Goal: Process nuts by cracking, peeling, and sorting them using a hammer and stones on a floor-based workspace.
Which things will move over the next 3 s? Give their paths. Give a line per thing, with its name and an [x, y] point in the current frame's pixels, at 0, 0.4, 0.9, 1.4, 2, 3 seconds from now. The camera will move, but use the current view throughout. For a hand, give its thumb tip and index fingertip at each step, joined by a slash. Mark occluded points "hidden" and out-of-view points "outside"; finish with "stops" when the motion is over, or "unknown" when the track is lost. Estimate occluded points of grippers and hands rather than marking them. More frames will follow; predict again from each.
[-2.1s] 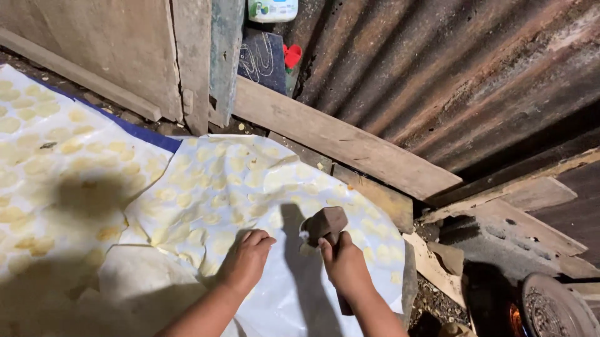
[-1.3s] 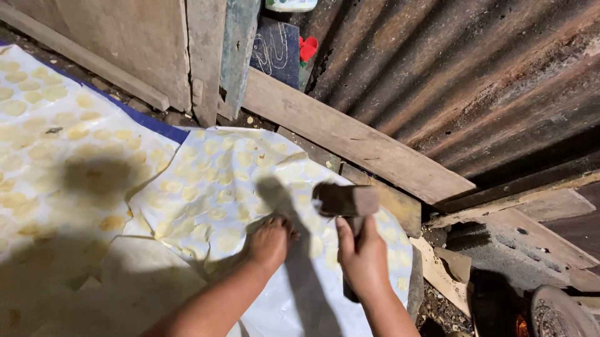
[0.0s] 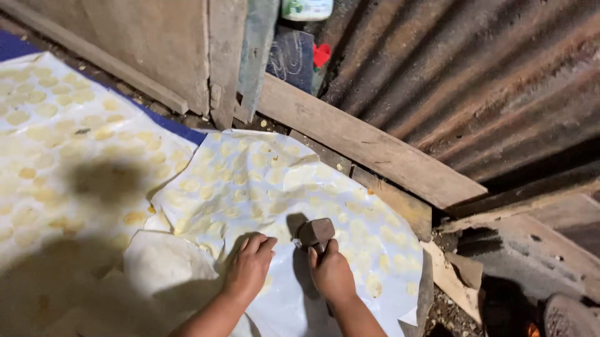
hammer with a blocky head and brown handle: [320, 243] [315, 244] [318, 252] [303, 261] [295, 262] [290, 241]
left hand: [271, 248]/[273, 233] [271, 245]/[270, 242] [277, 253]/[273, 244] [255, 258]/[262, 249] [244, 249]/[255, 225] [220, 236]/[231, 217]
right hand: [315, 245]/[328, 243] [312, 243]/[328, 240] [314, 258]/[321, 250] [302, 261]/[318, 254] [288, 268]/[305, 263] [288, 250]/[303, 249]

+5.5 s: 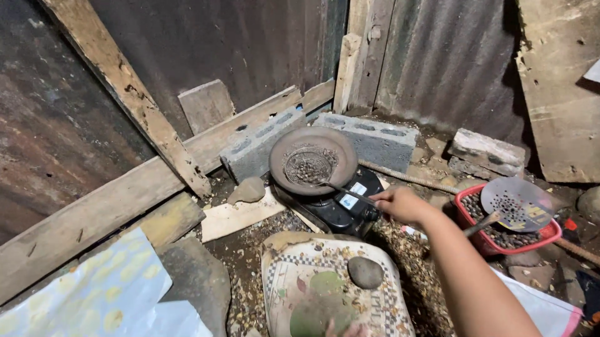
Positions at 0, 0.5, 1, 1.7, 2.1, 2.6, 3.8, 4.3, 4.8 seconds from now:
round gray stone: [366, 272] [366, 272] [366, 272] [366, 272] [367, 267] [327, 303] [358, 280] [351, 263] [347, 270]
handful of nuts: hidden hidden [307, 172] hidden hidden hidden hidden [329, 296] hidden
right hand: [378, 207]/[371, 202] [302, 171]/[311, 165] [309, 178]/[309, 173] [365, 311]/[363, 295] [366, 271]/[364, 256] [329, 314]/[325, 290] [355, 276]/[361, 262] [348, 270]/[352, 252] [344, 282]/[343, 263]

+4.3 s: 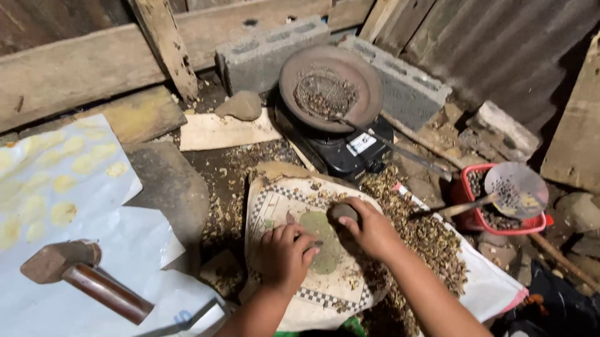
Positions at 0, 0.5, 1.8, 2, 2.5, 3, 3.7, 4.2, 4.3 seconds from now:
round gray stone: [344, 214] [340, 222] [314, 228] [308, 229] [303, 238] [305, 225] [306, 223] [300, 225] [299, 221]
handful of nuts: [317, 243] hidden hidden hidden hidden [287, 237] [285, 238] [283, 238] [281, 234]
left hand: [316, 255]/[312, 243] [297, 248]/[298, 232] [291, 250]/[295, 236] [292, 245]/[290, 232] [290, 248]/[285, 229] [288, 245]/[286, 232] [282, 248]/[285, 237] [280, 244]/[282, 233] [280, 242]/[281, 231]
right hand: [341, 222]/[347, 204] [334, 233]/[337, 214] [308, 230]/[314, 212] [306, 239]/[307, 222] [304, 247]/[301, 226] [304, 235]/[308, 219] [302, 228]/[309, 212] [299, 232]/[303, 216] [297, 233]/[299, 219]

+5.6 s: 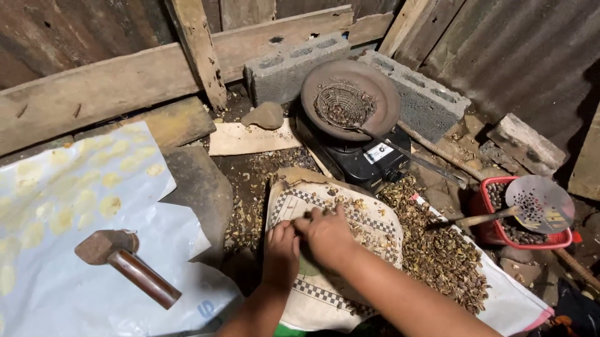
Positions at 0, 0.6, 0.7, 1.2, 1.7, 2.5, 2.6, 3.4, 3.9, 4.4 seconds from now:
round gray stone: [308, 227] [308, 229] [312, 223] [315, 231] [306, 215] [325, 196] stops
left hand: [296, 240]/[295, 225] [293, 242]/[289, 224] [291, 242]/[293, 231] [294, 229]/[291, 208] [304, 246]/[287, 219] [304, 242]/[290, 216] [303, 243]/[290, 217] [321, 261]/[322, 258] [313, 260]/[313, 251] [309, 248]/[313, 258]
right hand: [301, 240]/[301, 225] [307, 239]/[305, 219] [308, 234]/[307, 215] [313, 237]/[310, 221] [304, 225]/[305, 207] [337, 211]/[327, 195] [347, 212]/[340, 202] [322, 253]/[319, 266] [325, 257]/[328, 261] [325, 255]/[316, 257]

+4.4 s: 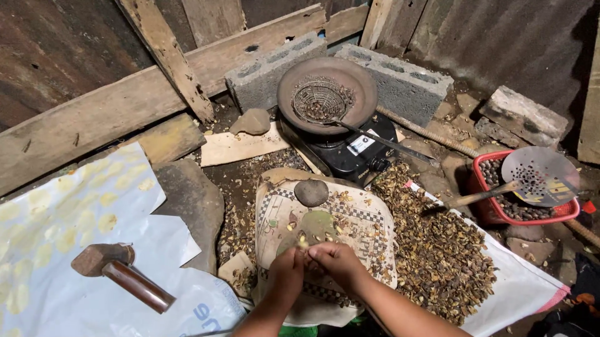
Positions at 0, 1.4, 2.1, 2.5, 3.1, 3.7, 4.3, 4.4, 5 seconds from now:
handful of nuts: [307, 239] [307, 239] [307, 239] [307, 239] [307, 239] [307, 239] [320, 236] [318, 238] [302, 250]
left hand: [299, 247]/[306, 257] [303, 270]/[310, 264] unknown
right hand: [314, 252]/[306, 255] [258, 185]/[263, 183] [238, 169]/[240, 163] [363, 207]/[361, 207] [343, 234]/[347, 223] [339, 240]/[338, 241] [337, 243]/[335, 241] [339, 234]/[334, 233] [322, 238]/[313, 225]

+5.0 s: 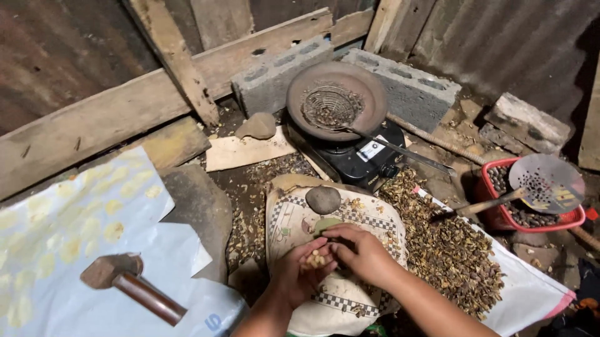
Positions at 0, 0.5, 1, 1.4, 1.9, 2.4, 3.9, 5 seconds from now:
hammer with a blocky head and brown handle: [129, 283] [129, 283] [161, 258] [111, 222] [117, 234] [67, 242] [93, 268] [98, 265]
left hand: [313, 243]/[322, 241] [167, 206]/[174, 210] [88, 271]/[85, 265] [111, 256]/[108, 253] [66, 282]/[61, 277] [122, 261]/[119, 260] [61, 298]/[52, 292] [49, 301]/[44, 295]
right hand: [335, 247]/[326, 234] [308, 244]/[300, 233] [161, 269]/[178, 258] [110, 234]/[130, 226] [114, 244]/[138, 230] [66, 245]/[79, 229] [95, 272]/[116, 254] [103, 276]/[121, 255]

